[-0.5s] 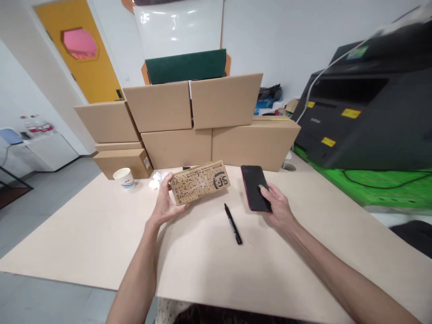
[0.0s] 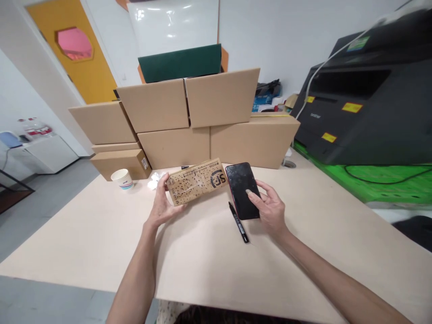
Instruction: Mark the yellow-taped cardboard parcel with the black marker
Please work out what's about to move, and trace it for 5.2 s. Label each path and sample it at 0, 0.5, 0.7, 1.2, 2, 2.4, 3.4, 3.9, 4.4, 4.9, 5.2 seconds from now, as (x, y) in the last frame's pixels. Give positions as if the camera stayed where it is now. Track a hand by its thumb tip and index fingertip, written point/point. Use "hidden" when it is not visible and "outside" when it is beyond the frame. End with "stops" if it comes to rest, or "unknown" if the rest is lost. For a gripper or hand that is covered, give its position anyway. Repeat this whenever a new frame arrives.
yellow-taped cardboard parcel: (196, 182) (195, 182) (195, 181) (194, 181) (197, 181) (197, 182) (197, 182) (194, 174) (197, 180) (206, 185) (209, 174)
smartphone: (244, 190) (228, 189) (220, 190) (219, 189) (259, 184) (265, 188) (261, 189) stops
black marker: (239, 223) (239, 223) (239, 223) (239, 223) (239, 223) (239, 223) (234, 214) (237, 208) (239, 202) (242, 196) (242, 196)
left hand: (186, 203)/(169, 174) (186, 203)/(168, 174) (186, 203)/(168, 174) (186, 204)/(168, 174) (186, 203)/(168, 174) (186, 203)/(168, 174) (187, 204)/(169, 174) (184, 201)/(162, 173) (163, 183)/(165, 176) (172, 184)/(177, 188) (172, 185)/(173, 179)
right hand: (249, 191)/(253, 182) (237, 189)/(237, 180) (230, 189)/(229, 180) (227, 188)/(229, 179) (261, 179)/(269, 183) (264, 183)/(273, 183) (237, 219)/(232, 203) (226, 187)/(224, 173) (231, 177)/(224, 168) (235, 176)/(238, 185) (240, 170)/(243, 183)

